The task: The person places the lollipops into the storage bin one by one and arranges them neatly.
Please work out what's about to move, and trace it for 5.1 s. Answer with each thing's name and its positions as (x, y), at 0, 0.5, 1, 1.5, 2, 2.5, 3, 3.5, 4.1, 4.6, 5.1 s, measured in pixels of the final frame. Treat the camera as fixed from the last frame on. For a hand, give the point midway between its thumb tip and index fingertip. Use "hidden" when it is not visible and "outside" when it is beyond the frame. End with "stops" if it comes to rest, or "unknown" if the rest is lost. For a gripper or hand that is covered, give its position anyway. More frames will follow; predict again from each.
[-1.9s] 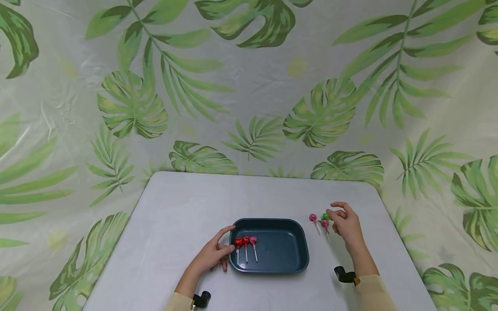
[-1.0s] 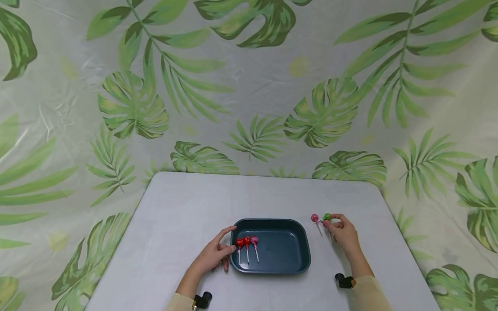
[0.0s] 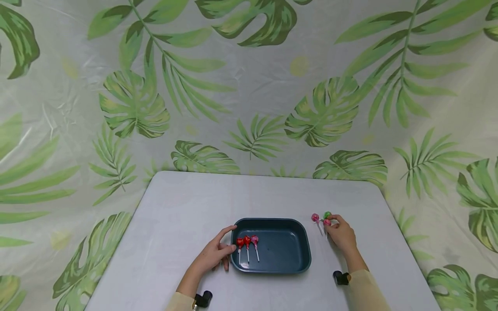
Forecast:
pink lollipop: (327, 224) (327, 223) (324, 217) (314, 211) (299, 213) (280, 222) (268, 230) (265, 234) (265, 238) stops
right hand: (330, 222) (329, 222) (325, 214) (314, 209) (299, 211) (281, 220) (269, 227) (266, 230) (267, 236) stops

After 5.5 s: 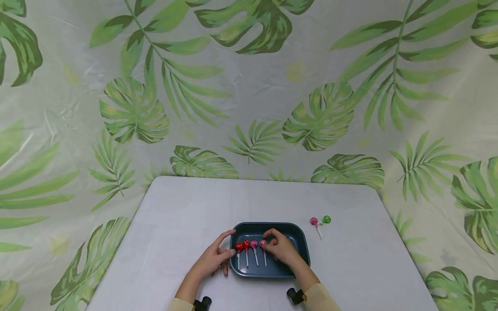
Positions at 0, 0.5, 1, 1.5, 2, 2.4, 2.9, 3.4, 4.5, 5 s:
right hand: (265, 239) (268, 236) (285, 221) (310, 210) (330, 207) (334, 209) (333, 214) (329, 217) stops

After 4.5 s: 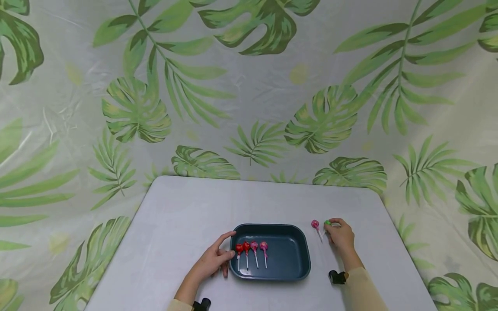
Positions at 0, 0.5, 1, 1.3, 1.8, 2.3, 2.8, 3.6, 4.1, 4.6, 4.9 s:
green lollipop: (327, 225) (329, 223) (325, 218) (321, 215) (310, 218) (294, 227) (278, 235) (272, 243) stops
right hand: (329, 223) (330, 222) (327, 215) (322, 214) (311, 215) (296, 225) (281, 233) (274, 241) (273, 243) stops

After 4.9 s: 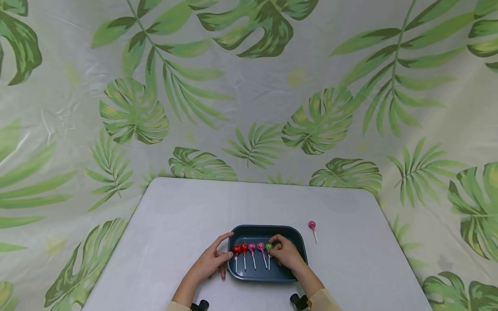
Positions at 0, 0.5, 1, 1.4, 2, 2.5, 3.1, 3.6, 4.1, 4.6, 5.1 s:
right hand: (271, 246) (271, 244) (272, 235) (285, 223) (307, 212) (319, 211) (316, 218) (314, 222) stops

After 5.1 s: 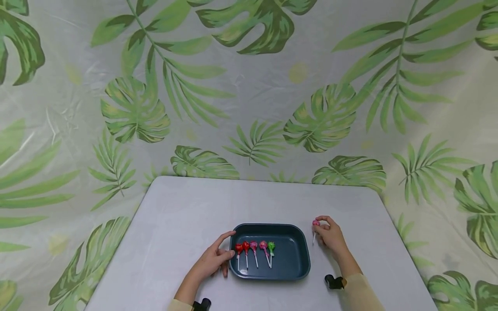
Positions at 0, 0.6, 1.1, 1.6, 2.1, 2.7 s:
pink lollipop: (315, 224) (305, 220) (285, 230) (279, 235) (278, 240) (278, 243)
right hand: (316, 221) (307, 219) (288, 228) (281, 233) (279, 238) (279, 242)

